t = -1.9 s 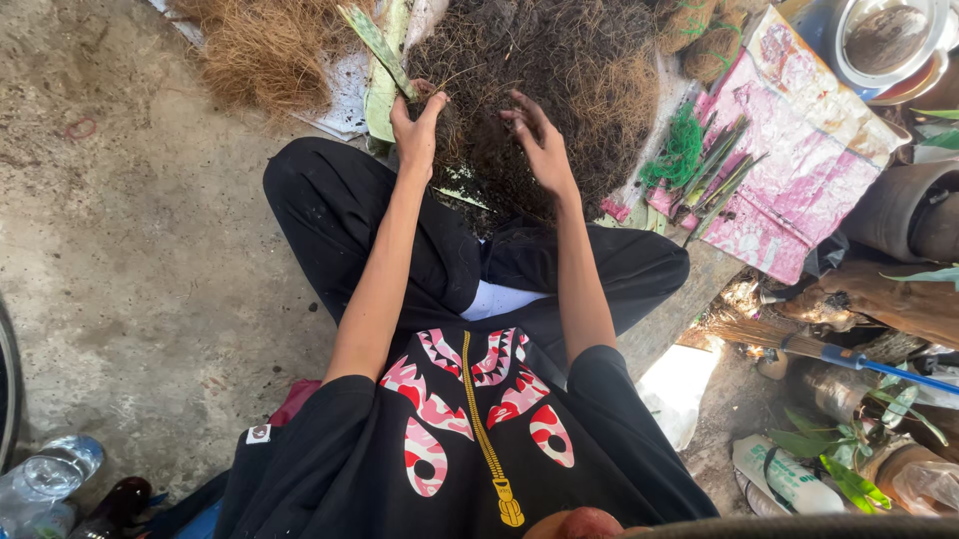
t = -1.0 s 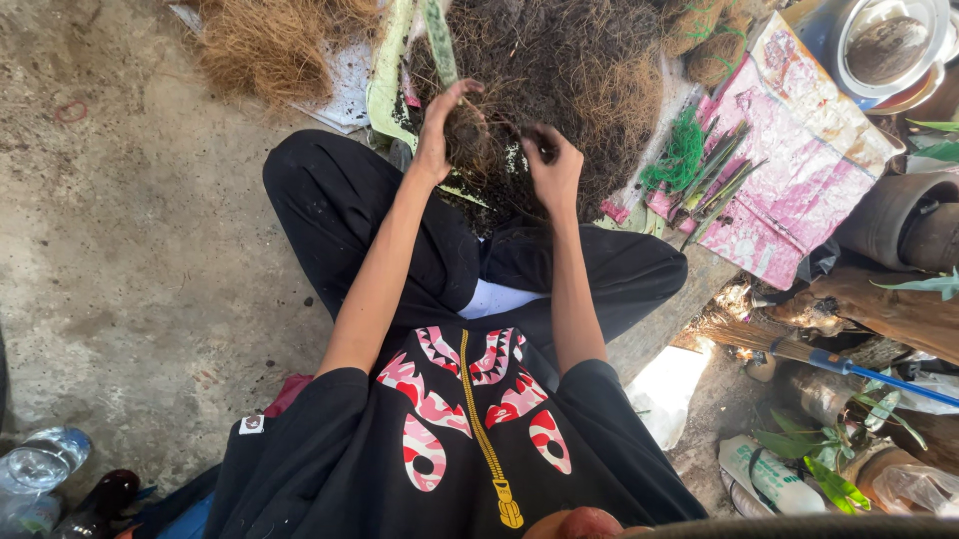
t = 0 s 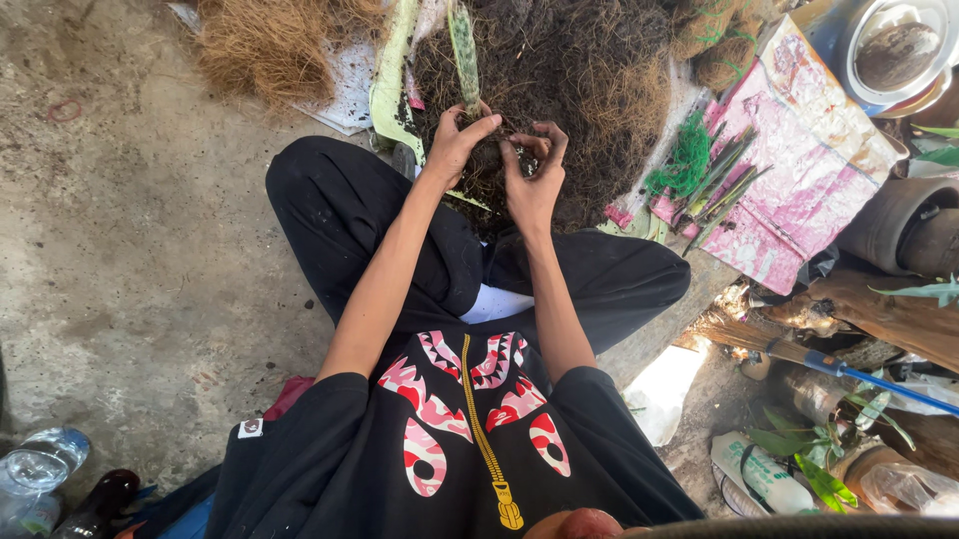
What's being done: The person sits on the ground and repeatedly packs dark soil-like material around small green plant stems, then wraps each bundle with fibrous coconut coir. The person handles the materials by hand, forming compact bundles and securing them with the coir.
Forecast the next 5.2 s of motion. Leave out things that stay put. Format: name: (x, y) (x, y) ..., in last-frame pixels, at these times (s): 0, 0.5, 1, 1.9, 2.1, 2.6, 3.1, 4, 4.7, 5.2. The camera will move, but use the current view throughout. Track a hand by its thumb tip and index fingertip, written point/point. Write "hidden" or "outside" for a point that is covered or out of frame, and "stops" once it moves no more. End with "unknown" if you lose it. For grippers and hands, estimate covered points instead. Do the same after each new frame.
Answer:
green plant cutting with soil ball: (474, 108) (491, 129) (521, 152) (459, 104) (422, 97) (419, 115) (420, 113) (438, 122) (430, 118) (417, 118)
left hand: (496, 120)/(491, 116) (530, 138)/(511, 121) (566, 152)/(559, 142) (489, 106)/(468, 82) (439, 89)/(429, 79) (429, 106)/(423, 105) (438, 101)/(427, 96) (431, 102)/(452, 105) (444, 117)/(439, 114) (411, 95)/(429, 114)
right hand: (507, 148)/(538, 128) (544, 142)/(505, 124) (561, 143)/(525, 137) (498, 178)/(521, 138) (463, 204)/(507, 145) (464, 161)/(495, 123) (505, 145)/(512, 151) (501, 169)/(502, 158) (461, 161)/(492, 115) (428, 173)/(445, 126)

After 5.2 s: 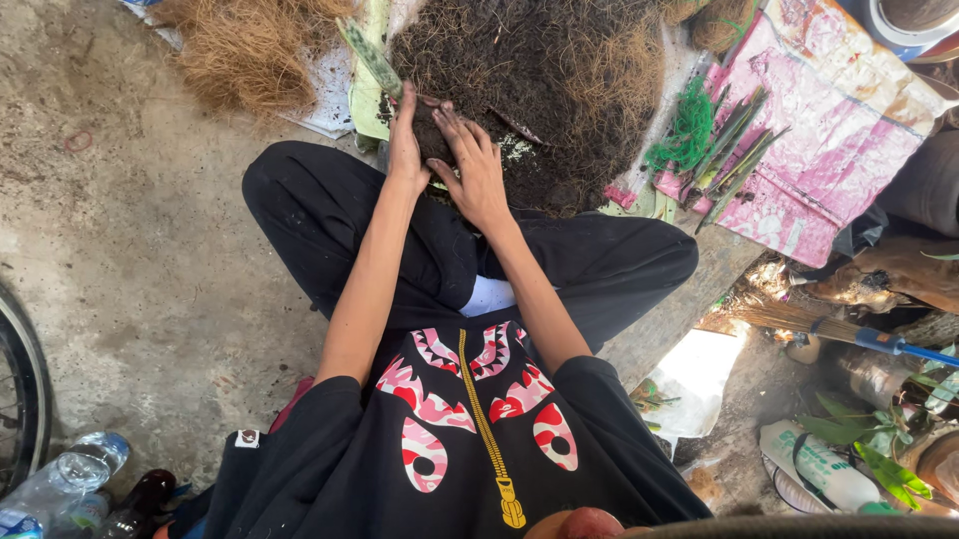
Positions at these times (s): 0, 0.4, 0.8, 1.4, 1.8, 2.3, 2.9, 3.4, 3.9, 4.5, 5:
green plant cutting with soil ball: (415, 111) (431, 112) (432, 112) (447, 117) (435, 112) (488, 114) (512, 113) (520, 114) (514, 104) (435, 94) (430, 93)
left hand: (407, 89)/(428, 106) (430, 95)/(429, 103) (439, 101)/(431, 95) (447, 103)/(441, 101) (434, 100)/(418, 99) (512, 114)/(480, 82) (554, 111)/(540, 74) (559, 128)/(540, 89) (543, 136)/(513, 79) (455, 109)/(422, 89) (453, 102)/(414, 89)
right hand: (431, 164)/(442, 115) (466, 165)/(497, 117) (501, 190)/(505, 172) (493, 138)/(487, 122) (458, 171)/(453, 135) (548, 109)/(515, 92) (577, 115)/(528, 101) (576, 113)/(530, 92) (552, 120)/(518, 101) (491, 114)/(538, 64) (511, 133)/(521, 105)

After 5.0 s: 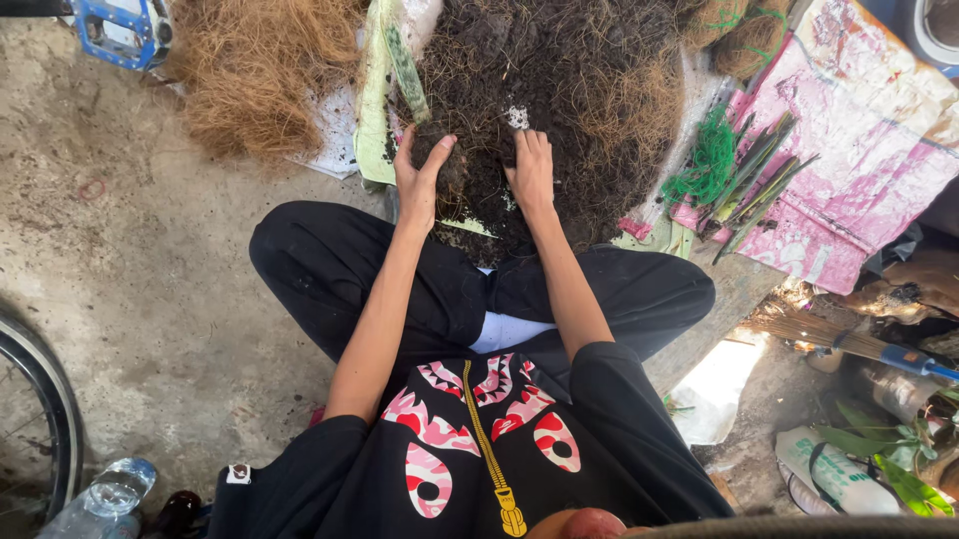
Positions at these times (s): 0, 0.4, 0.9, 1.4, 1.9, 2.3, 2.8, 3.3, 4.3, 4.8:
green plant cutting with soil ball: (426, 132) (419, 131) (418, 130) (420, 133) (422, 132) (425, 132) (431, 143) (446, 140) (506, 155) (521, 165)
left hand: (447, 141)/(410, 127) (438, 138)/(414, 122) (431, 138)/(407, 120) (430, 142)/(412, 121) (433, 142)/(409, 124) (434, 141)/(410, 120) (424, 136)/(423, 120) (444, 127)/(430, 122) (547, 153)/(527, 140) (562, 180)/(550, 169)
right hand: (509, 162)/(518, 134) (500, 165)/(509, 141) (507, 162)/(517, 132) (480, 181)/(503, 147) (494, 205)/(490, 175) (509, 175)/(521, 154) (495, 212)/(494, 195) (525, 166)/(527, 145) (557, 142)/(513, 124) (588, 151)/(542, 126)

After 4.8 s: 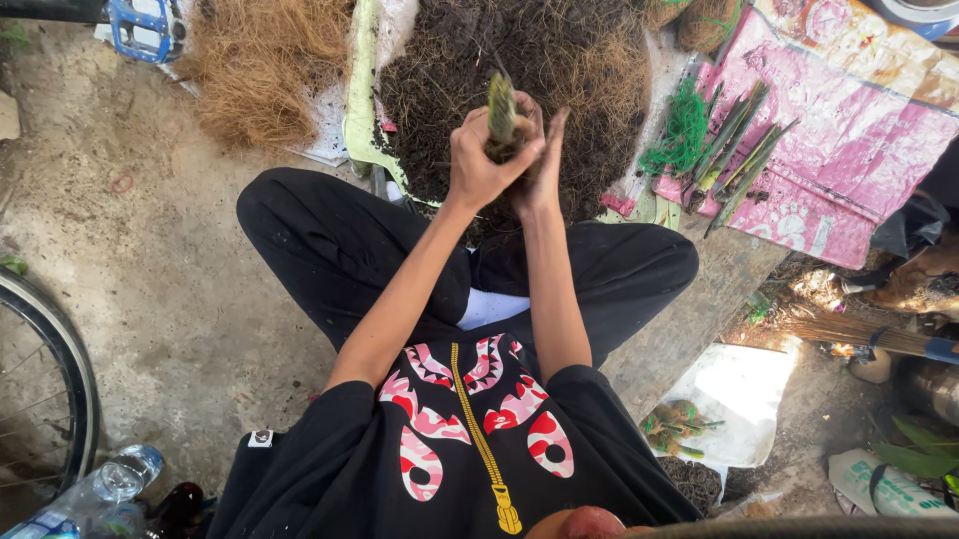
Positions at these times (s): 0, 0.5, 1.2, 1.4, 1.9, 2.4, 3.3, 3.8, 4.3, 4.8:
green plant cutting with soil ball: (502, 136) (480, 117) (462, 135) (429, 121) (395, 137) (397, 142) (415, 146) (423, 141) (439, 142) (436, 149)
left hand: (537, 144)/(526, 135) (495, 101)/(498, 110) (473, 113)/(476, 120) (434, 95)/(436, 96) (394, 114)/(394, 114) (396, 125)/(397, 127) (412, 130)/(410, 128) (403, 117)/(425, 115) (425, 129)/(418, 128) (430, 129)/(441, 129)
right hand: (568, 123)/(524, 102) (550, 128)/(525, 108) (530, 144)/(510, 126) (488, 198)/(504, 155) (504, 202)/(516, 155) (465, 190)/(467, 150) (501, 152)/(509, 142) (512, 186)/(511, 154) (514, 181)/(510, 170) (459, 174)/(442, 144)

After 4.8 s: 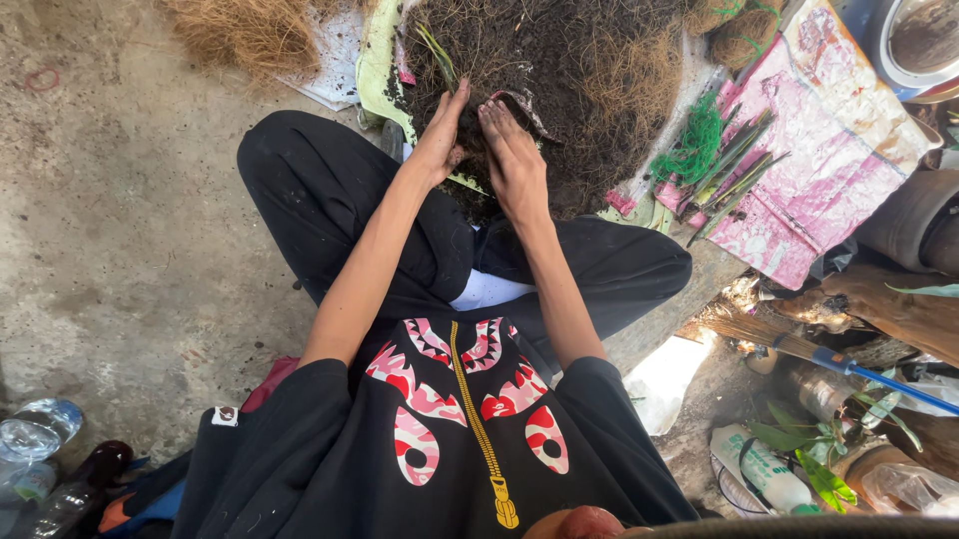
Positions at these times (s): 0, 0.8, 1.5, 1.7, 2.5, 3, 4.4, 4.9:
green plant cutting with soil ball: (465, 109) (488, 106) (542, 138) (549, 125) (541, 127) (547, 107) (428, 71) (428, 69)
left hand: (460, 85)/(462, 86) (499, 104)/(450, 80) (578, 135)/(576, 139) (589, 127)/(589, 133) (584, 127)/(575, 122) (568, 158)/(559, 87) (453, 81)/(423, 58) (454, 85)/(405, 67)
right hand: (491, 144)/(482, 108) (569, 110)/(517, 90) (614, 132)/(597, 113) (626, 113)/(568, 92) (600, 111)/(563, 89) (604, 115)/(560, 94) (509, 134)/(524, 107) (538, 132)/(545, 94)

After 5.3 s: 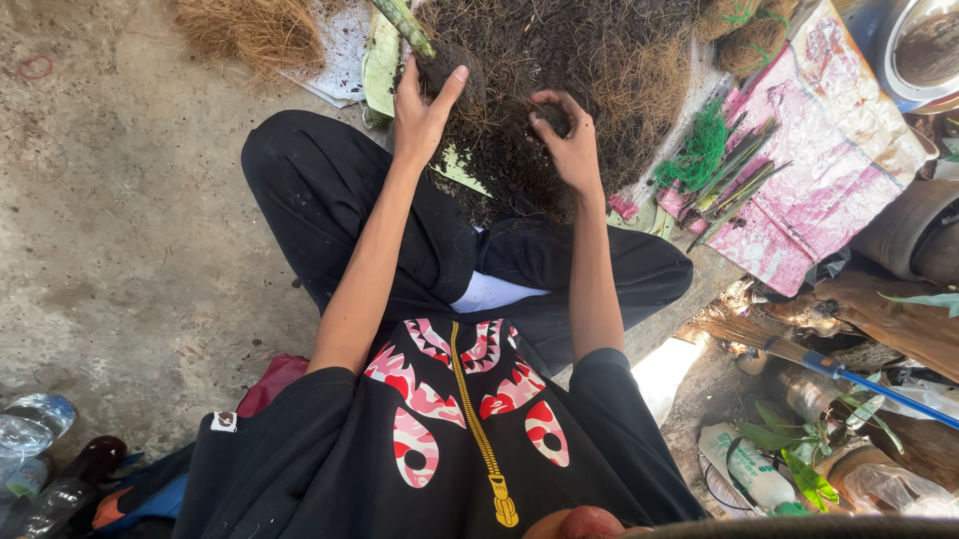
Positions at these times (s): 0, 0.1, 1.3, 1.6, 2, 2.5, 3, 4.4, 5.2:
green plant cutting with soil ball: (433, 61) (434, 61) (440, 66) (441, 63) (442, 66) (441, 66) (440, 66) (464, 82) (522, 118)
left hand: (462, 77)/(411, 55) (463, 76)/(411, 54) (465, 82)/(422, 58) (467, 79)/(414, 56) (468, 83)/(422, 58) (465, 81)/(418, 58) (464, 85)/(426, 57) (468, 89)/(438, 74) (552, 134)/(516, 101)
right hand: (533, 120)/(533, 101) (536, 116)/(531, 101) (534, 126)/(536, 108) (530, 160)/(543, 140) (509, 146)/(517, 128) (611, 101)/(607, 85) (587, 118)/(598, 93) (505, 108)/(501, 83) (586, 105)/(535, 87)

